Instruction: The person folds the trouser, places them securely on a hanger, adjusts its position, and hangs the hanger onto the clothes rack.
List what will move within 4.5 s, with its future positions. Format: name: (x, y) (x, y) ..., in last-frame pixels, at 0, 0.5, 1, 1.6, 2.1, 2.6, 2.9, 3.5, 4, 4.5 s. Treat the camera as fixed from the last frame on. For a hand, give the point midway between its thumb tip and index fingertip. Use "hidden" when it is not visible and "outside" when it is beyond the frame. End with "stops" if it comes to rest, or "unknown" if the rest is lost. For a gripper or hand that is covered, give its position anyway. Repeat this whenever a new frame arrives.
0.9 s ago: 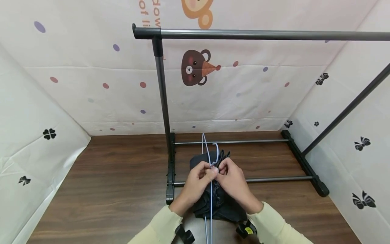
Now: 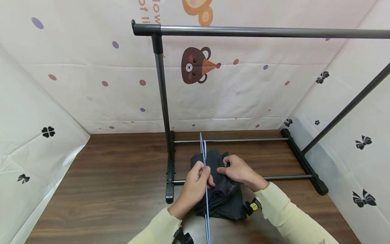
dark folded trousers: (219, 186) (220, 181) (220, 182) (217, 183) (217, 176) (210, 177) (211, 177) (215, 182) (218, 184) (220, 183)
light blue wire hanger: (206, 180) (193, 176) (195, 174) (195, 167) (204, 153) (215, 147) (213, 146) (224, 151) (230, 155) (231, 155)
left hand: (210, 172) (191, 163) (193, 160) (197, 151) (212, 133) (227, 126) (226, 124) (231, 132) (237, 137) (239, 143)
right hand: (223, 172) (239, 174) (234, 181) (229, 183) (225, 181) (221, 184) (225, 176) (237, 123) (228, 130) (229, 131)

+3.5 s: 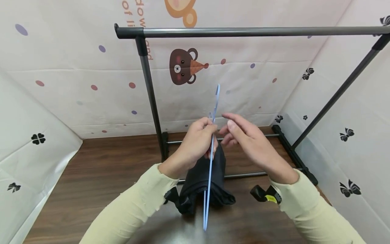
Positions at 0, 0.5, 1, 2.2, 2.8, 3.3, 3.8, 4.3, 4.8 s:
dark folded trousers: (204, 179) (208, 181) (210, 180) (212, 165) (216, 163) (220, 164) (223, 163) (224, 163) (227, 160)
light blue wire hanger: (212, 149) (218, 153) (219, 153) (224, 148) (228, 147) (233, 146) (239, 145) (243, 143) (248, 138)
left hand: (218, 130) (224, 135) (226, 140) (225, 154) (216, 158) (200, 147) (173, 130) (161, 117) (162, 116)
right hand: (224, 121) (216, 128) (217, 129) (220, 122) (224, 122) (230, 122) (234, 119) (237, 116) (242, 110)

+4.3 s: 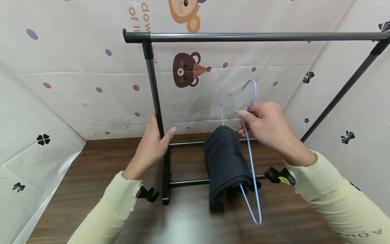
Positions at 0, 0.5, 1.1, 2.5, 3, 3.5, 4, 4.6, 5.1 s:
dark folded trousers: (227, 163) (229, 161) (231, 158) (243, 160) (251, 158) (259, 154) (265, 150) (267, 142) (266, 138)
light blue wire hanger: (245, 144) (250, 139) (254, 134) (271, 132) (283, 129) (296, 121) (306, 113) (310, 102) (309, 97)
right hand: (240, 118) (244, 112) (246, 105) (262, 99) (275, 92) (287, 82) (295, 71) (301, 58) (300, 53)

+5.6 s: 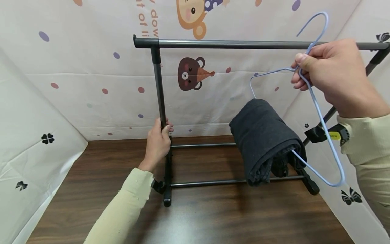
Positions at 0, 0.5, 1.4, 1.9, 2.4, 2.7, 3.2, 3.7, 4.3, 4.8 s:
dark folded trousers: (265, 139) (261, 137) (258, 136) (257, 136) (256, 135) (256, 135) (256, 136) stops
light blue wire hanger: (304, 100) (297, 99) (291, 100) (289, 100) (287, 99) (287, 99) (286, 99) (285, 100) stops
right hand: (296, 59) (291, 59) (286, 62) (284, 62) (282, 62) (281, 62) (280, 63) (279, 64) (277, 67) (276, 68)

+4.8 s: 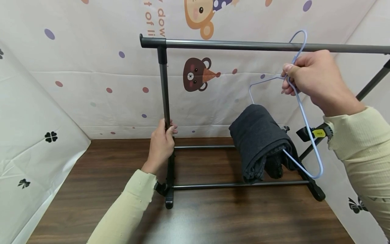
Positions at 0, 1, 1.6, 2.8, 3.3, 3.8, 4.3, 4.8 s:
light blue wire hanger: (292, 105) (290, 109) (291, 110) (289, 111) (286, 111) (282, 113) stops
right hand: (286, 70) (285, 73) (286, 74) (284, 74) (283, 77) (281, 82) stops

